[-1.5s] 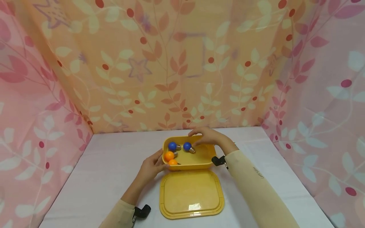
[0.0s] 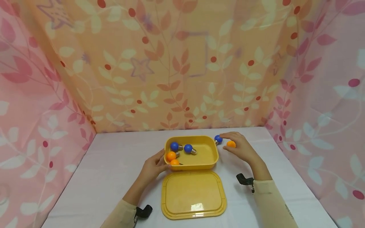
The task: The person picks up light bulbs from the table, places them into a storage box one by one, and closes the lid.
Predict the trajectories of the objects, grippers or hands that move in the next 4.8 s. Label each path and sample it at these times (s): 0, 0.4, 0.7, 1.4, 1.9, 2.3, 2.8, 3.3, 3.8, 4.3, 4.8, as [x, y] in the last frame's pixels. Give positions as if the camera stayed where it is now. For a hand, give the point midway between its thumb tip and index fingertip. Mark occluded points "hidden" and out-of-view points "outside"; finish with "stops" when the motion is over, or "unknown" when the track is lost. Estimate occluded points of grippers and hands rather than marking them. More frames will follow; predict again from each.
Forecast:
orange light bulb: [231, 145] [231, 145] [231, 145] [232, 147] [232, 147] [229, 145] [226, 141] [219, 139] [207, 138] [193, 143] [189, 147]
right hand: [221, 143] [229, 143] [232, 145] [232, 147] [231, 148] [229, 145] [226, 142] [218, 139] [206, 138] [193, 144] [188, 147]

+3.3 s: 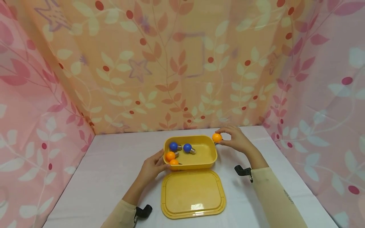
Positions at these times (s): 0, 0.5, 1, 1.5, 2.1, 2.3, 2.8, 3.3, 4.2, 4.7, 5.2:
orange light bulb: [217, 138] [205, 137] [192, 143] [187, 147] [184, 148] [184, 149] [183, 153] stops
right hand: [217, 139] [204, 137] [192, 144] [187, 147] [184, 149] [183, 149] [185, 147] [198, 139] [217, 134] [218, 137] [218, 138]

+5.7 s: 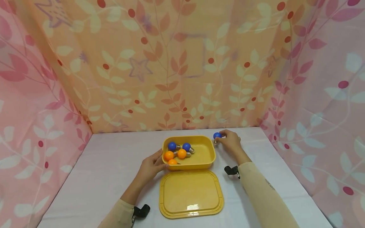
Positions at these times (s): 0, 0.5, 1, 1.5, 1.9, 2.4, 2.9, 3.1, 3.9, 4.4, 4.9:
blue light bulb: [217, 137] [217, 130] [210, 130] [200, 136] [196, 142] [191, 146] [188, 152] [187, 154] [186, 162] stops
right hand: [218, 135] [216, 129] [209, 129] [200, 137] [195, 143] [190, 147] [187, 153] [185, 155] [182, 156] [190, 154] [202, 155]

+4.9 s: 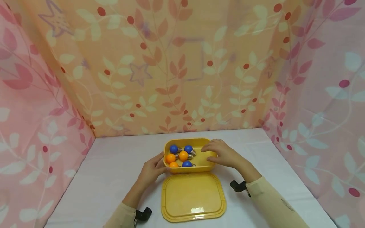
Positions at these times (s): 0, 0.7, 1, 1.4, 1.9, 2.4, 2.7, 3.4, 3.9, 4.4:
left hand: [166, 160] [156, 169] [154, 176] [155, 184] [159, 194] [163, 198] stops
right hand: [203, 157] [218, 166] [224, 172] [226, 179] [224, 188] [222, 191] [220, 191] [221, 194] [222, 194] [222, 189]

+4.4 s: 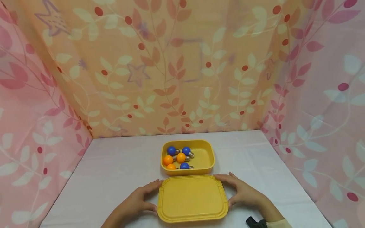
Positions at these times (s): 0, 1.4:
yellow plastic box lid: [193, 199] [192, 167]
left hand: [159, 196] [158, 173]
right hand: [220, 191] [222, 170]

